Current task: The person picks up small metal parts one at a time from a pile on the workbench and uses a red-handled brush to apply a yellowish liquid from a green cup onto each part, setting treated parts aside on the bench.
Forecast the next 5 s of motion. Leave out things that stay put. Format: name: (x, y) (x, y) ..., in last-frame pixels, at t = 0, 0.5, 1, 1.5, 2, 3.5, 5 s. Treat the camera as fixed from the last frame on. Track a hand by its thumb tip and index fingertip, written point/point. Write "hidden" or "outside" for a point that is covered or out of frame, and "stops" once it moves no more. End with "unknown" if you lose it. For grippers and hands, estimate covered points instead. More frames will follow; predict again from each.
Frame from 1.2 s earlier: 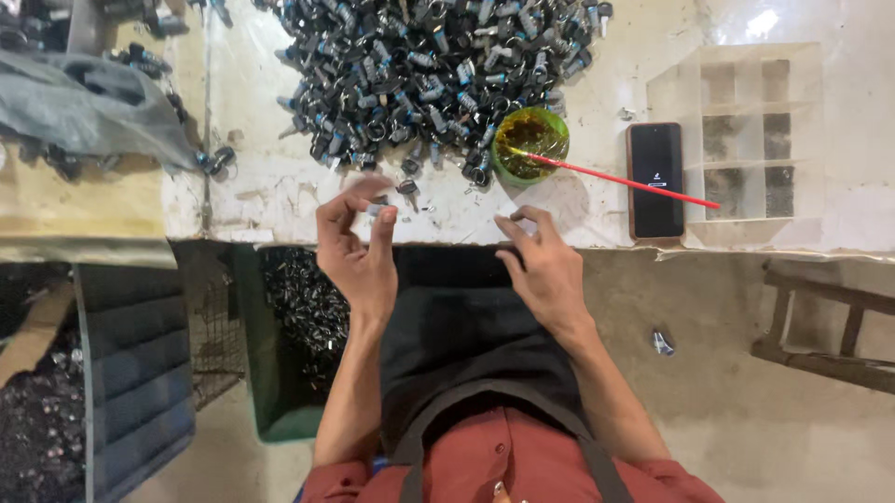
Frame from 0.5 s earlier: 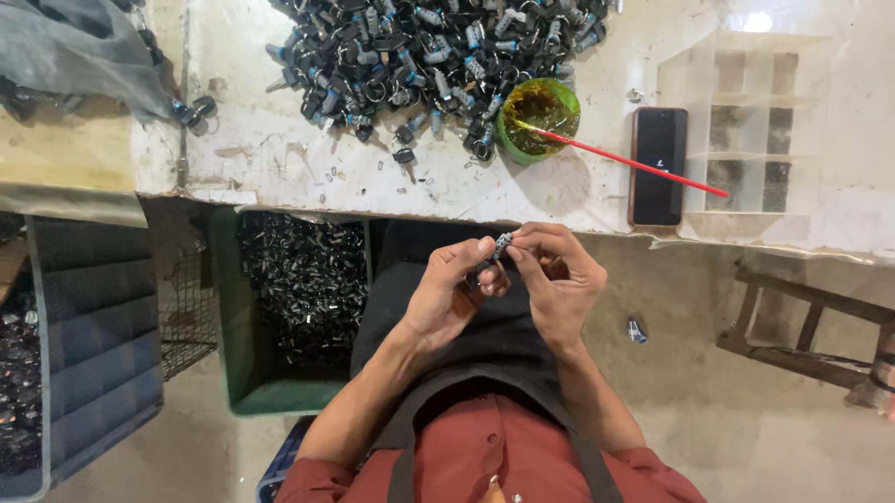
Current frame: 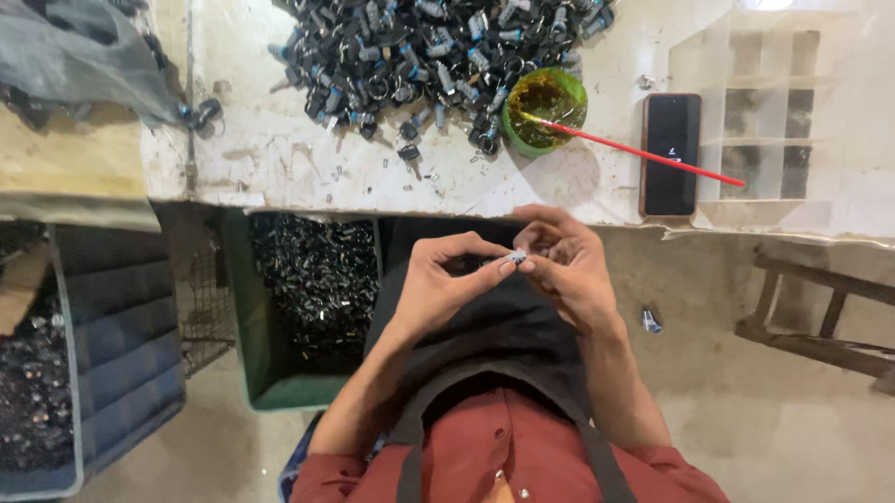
red-handled brush: (633, 151) (647, 157) (599, 215) (632, 146) stops
metal lock cylinder with black keys: (515, 258) (492, 208) (485, 206) hidden hidden hidden hidden
metal lock cylinder with black keys: (411, 131) (411, 131) (411, 131) (411, 131) (417, 195) (500, 234) hidden
left hand: (505, 262)/(507, 249) (490, 224)/(482, 197) (483, 225)/(472, 199) (409, 176)/(394, 154) (411, 208)/(406, 180) (497, 251)/(497, 223) (449, 162)/(441, 141)
right hand: (521, 258)/(523, 229) (651, 146)/(627, 143) (653, 211)/(624, 211) (554, 186)/(571, 187) (476, 234)/(485, 174) (543, 220)/(549, 198) (497, 195)/(502, 155)

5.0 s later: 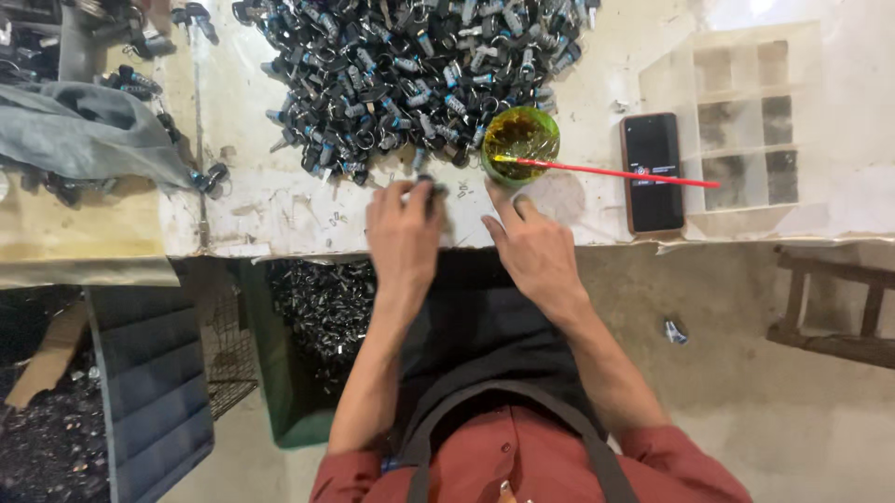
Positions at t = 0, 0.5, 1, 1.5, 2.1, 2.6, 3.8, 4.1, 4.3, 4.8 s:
red-handled brush: (607, 172) (607, 172) (607, 172) (607, 172) (607, 172) (610, 232) (603, 170) stops
metal lock cylinder with black keys: (422, 173) (387, 229) (480, 258) (505, 275) (484, 268) (472, 245) hidden hidden hidden hidden
metal lock cylinder with black keys: hidden hidden hidden hidden hidden hidden hidden (435, 165) (419, 196) (445, 233)
metal lock cylinder with black keys: hidden hidden hidden hidden hidden hidden hidden (390, 173) (364, 189) (368, 196)
left hand: (440, 199)/(430, 181) (392, 232)/(380, 221) (483, 274)/(469, 249) (500, 293)/(491, 274) (491, 286)/(480, 256) (477, 259)/(462, 235) (435, 207)/(439, 185) (396, 200)/(402, 184) (398, 216)/(393, 198) (448, 246)/(441, 220)
right hand: (489, 226)/(490, 188) (476, 228)/(475, 190) (520, 249)/(515, 238) (522, 274)/(527, 269) (584, 205)/(582, 196) (645, 228)/(619, 232) (584, 203)/(599, 200) (489, 236)/(490, 214) (465, 225)/(466, 182) (501, 226)/(498, 212)

